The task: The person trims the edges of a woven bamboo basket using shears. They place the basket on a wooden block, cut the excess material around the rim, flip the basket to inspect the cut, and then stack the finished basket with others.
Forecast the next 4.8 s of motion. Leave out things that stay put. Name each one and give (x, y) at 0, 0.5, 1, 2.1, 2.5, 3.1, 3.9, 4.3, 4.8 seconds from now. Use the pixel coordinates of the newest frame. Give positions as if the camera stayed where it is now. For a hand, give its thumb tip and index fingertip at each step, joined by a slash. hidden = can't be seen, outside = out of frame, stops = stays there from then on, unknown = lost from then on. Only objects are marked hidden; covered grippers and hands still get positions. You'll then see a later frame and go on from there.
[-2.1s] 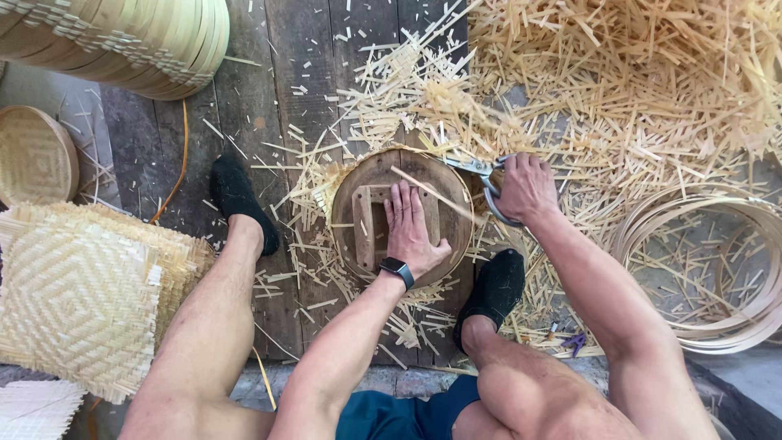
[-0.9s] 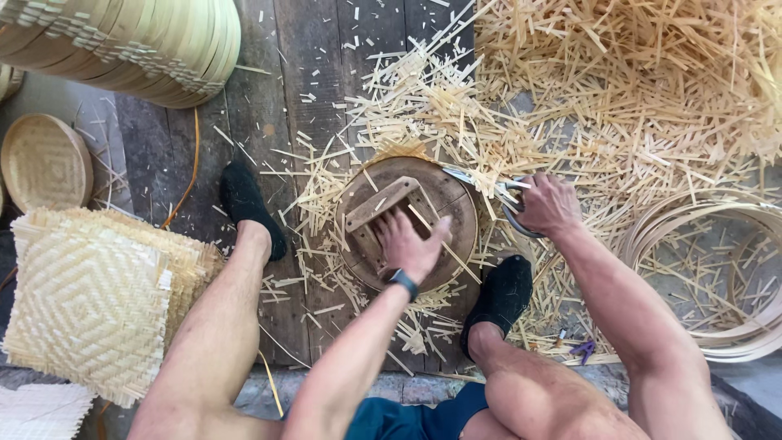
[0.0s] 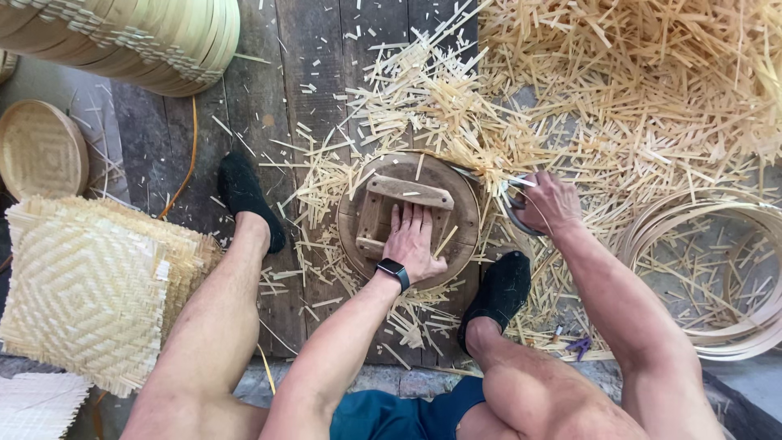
metal shears: (505, 187) (501, 181) (587, 166) (602, 179) stops
round wooden block: (408, 221) (408, 226) (405, 232) (408, 235) (408, 235) (417, 198) (412, 180) (477, 184) (543, 227)
round woven bamboo basket: (408, 220) (408, 226) (405, 233) (408, 236) (408, 236) (416, 198) (407, 178) (450, 166) (419, 146)
left hand: (442, 261)/(423, 203) (425, 281)/(429, 217) (427, 239)/(409, 245) (357, 196)/(351, 192) (341, 222)/(328, 225) (385, 255)/(387, 263) (387, 232)/(371, 230) (444, 247)/(414, 228) (356, 171)/(360, 150)
right hand: (517, 205)/(531, 180) (505, 201)/(526, 174) (561, 194)/(590, 187) (529, 218)/(532, 214) (465, 261)/(472, 249) (481, 228)/(485, 227) (486, 222)/(483, 234) (481, 234)/(493, 197) (589, 227)/(561, 192)

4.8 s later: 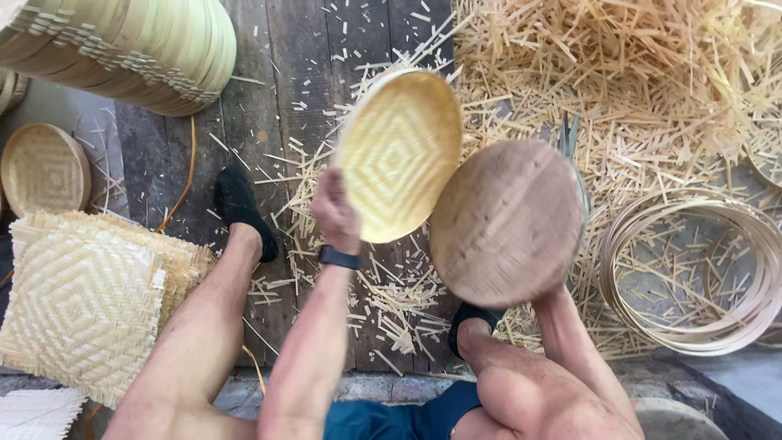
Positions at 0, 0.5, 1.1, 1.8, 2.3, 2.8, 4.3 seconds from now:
round wooden block: (507, 222) (434, 224) hidden hidden (409, 286) stops
round woven bamboo basket: (397, 155) (350, 175) (424, 202) (410, 209) (414, 201) (425, 168) hidden
square woven bamboo mat: (79, 310) (79, 310) (79, 310) (79, 310) (79, 310) (79, 310) (64, 314)
left hand: (334, 178)/(340, 160) (246, 158)/(269, 165) (355, 226)/(329, 220) (339, 239)/(331, 239) (306, 247)/(275, 234) (397, 254)/(405, 241) (181, 310)/(106, 278)
right hand: (553, 222)/(529, 192) (487, 209)/(450, 208) (483, 244)/(485, 239) (450, 282)/(458, 266) (457, 264)/(461, 260) (490, 269)/(486, 275) (501, 244)/(496, 256)

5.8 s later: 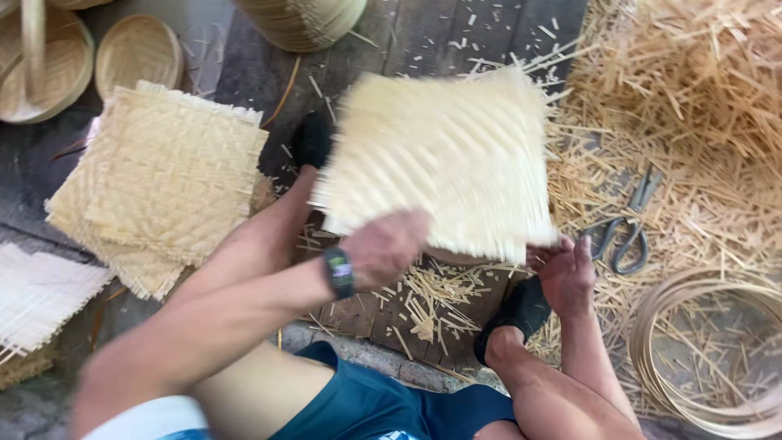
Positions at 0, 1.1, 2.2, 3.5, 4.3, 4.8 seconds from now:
square woven bamboo mat: (437, 165) (484, 183) (473, 185) stops
bamboo hoop: hidden hidden hidden hidden outside (654, 224)
bunch of bamboo hoops: (715, 354) (715, 354) outside outside outside (725, 350)
left hand: (420, 231)/(418, 241) (409, 190)/(405, 195) (410, 180)/(382, 156) (403, 157)/(371, 137) (423, 123)/(403, 107) (461, 109)/(489, 143)
right hand: (579, 240)/(544, 233) (464, 236)/(475, 200) (668, 362)/(685, 362) (701, 357)/(731, 367) outside (680, 380)/(671, 365)

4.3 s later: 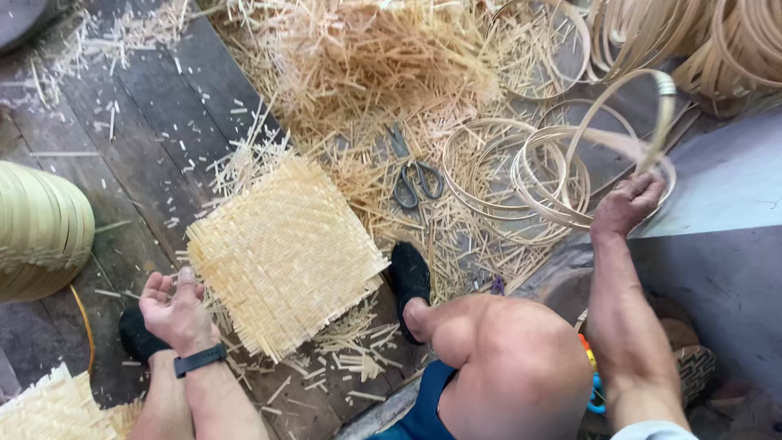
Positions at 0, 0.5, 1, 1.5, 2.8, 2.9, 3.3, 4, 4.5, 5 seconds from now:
square woven bamboo mat: (286, 254) (286, 254) (286, 254) (286, 254) (286, 254) (286, 254) (286, 254) (276, 262) (282, 260) (277, 268)
bamboo hoop: (621, 141) (338, 205) (282, 260) (243, 230) (276, 260) (281, 260) (286, 260) (279, 265) (286, 265) (276, 272)
bunch of bamboo hoops: (568, 177) (509, 199) stops
left hand: (185, 274)/(160, 278) (176, 252)/(229, 247) (145, 293)/(167, 306) (135, 309)/(172, 319) (226, 311)/(218, 308) (229, 309)/(221, 307) (238, 308)/(228, 307) (241, 227)/(222, 211) (242, 218)/(245, 216) (238, 223)/(245, 222)
right hand: (647, 181)/(637, 186) (446, 260)/(428, 262) (327, 199)/(309, 185) (341, 175)/(333, 208) (334, 227)/(335, 219) (334, 226)/(334, 217) (337, 227)/(337, 219) (308, 336)/(280, 288) (308, 326)/(277, 305) (264, 252)/(252, 231)

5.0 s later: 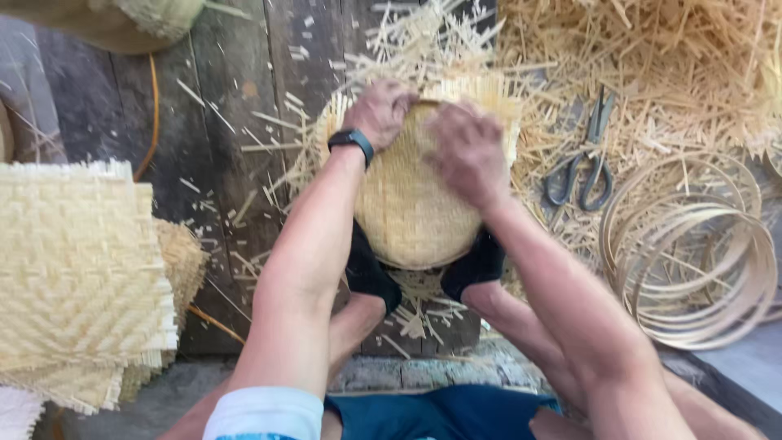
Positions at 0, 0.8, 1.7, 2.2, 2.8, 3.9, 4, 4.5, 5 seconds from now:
metal shears: (589, 155) (589, 155) (589, 155) (589, 155) (589, 155) (541, 227) (519, 228) (508, 197) (520, 192)
round wooden block: hidden hidden hidden hidden (427, 189) (421, 202) stops
square woven bamboo mat: (418, 177) (421, 189) (424, 195) (410, 179) (424, 192) (419, 201) stops
left hand: (412, 96)/(415, 95) (407, 86)/(405, 86) (342, 141)/(353, 164) (320, 164)/(322, 172) (308, 168)/(334, 160) (463, 204)/(429, 162) (463, 205)/(429, 161) (466, 223)/(452, 168) (453, 237)/(461, 181)
right hand: (424, 158)/(430, 125) (489, 112)/(487, 128) (465, 143)/(474, 118) (517, 203)/(516, 199) (527, 170)/(500, 175) (510, 228)/(508, 237) (493, 236)/(495, 246) (525, 218)/(538, 206) (531, 192)/(539, 191)

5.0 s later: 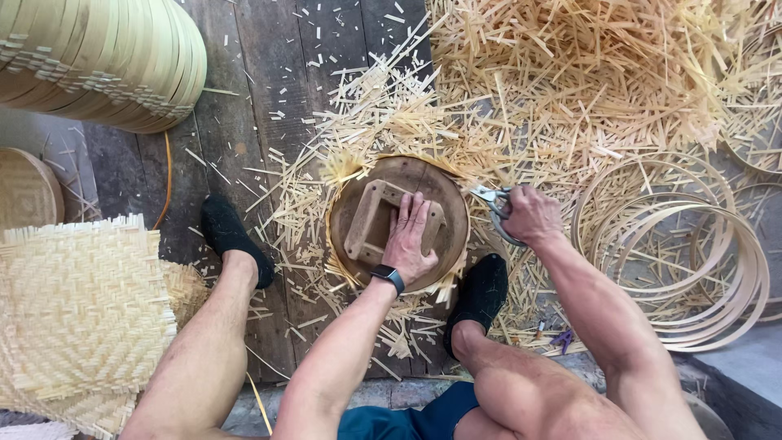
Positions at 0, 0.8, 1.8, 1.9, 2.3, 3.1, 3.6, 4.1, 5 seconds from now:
metal shears: (494, 204) (481, 195) (469, 191) (462, 190) (458, 185) (460, 194) (457, 194) (456, 192) (470, 196)
round wooden block: (398, 225) (396, 229) (394, 233) (393, 232) (394, 233) (385, 236) (389, 236) (384, 233) (391, 236)
square woven bamboo mat: (397, 224) (395, 227) (393, 231) (392, 231) (392, 231) (383, 235) (389, 235) (384, 232) (391, 235)
left hand: (433, 251)/(428, 197) (430, 262)/(417, 207) (416, 279)/(414, 225) (415, 280)/(416, 224) (391, 290)/(418, 237) (420, 264)/(408, 205) (407, 292)/(428, 230) (436, 247)/(395, 210) (403, 294)/(415, 237)
right hand: (505, 203)/(515, 202) (500, 207)/(511, 192) (473, 200)/(497, 173) (472, 200)/(493, 174) (477, 196)/(489, 168) (462, 199)/(485, 175) (463, 206)/(487, 176) (467, 205)/(485, 179) (487, 200)/(494, 177)

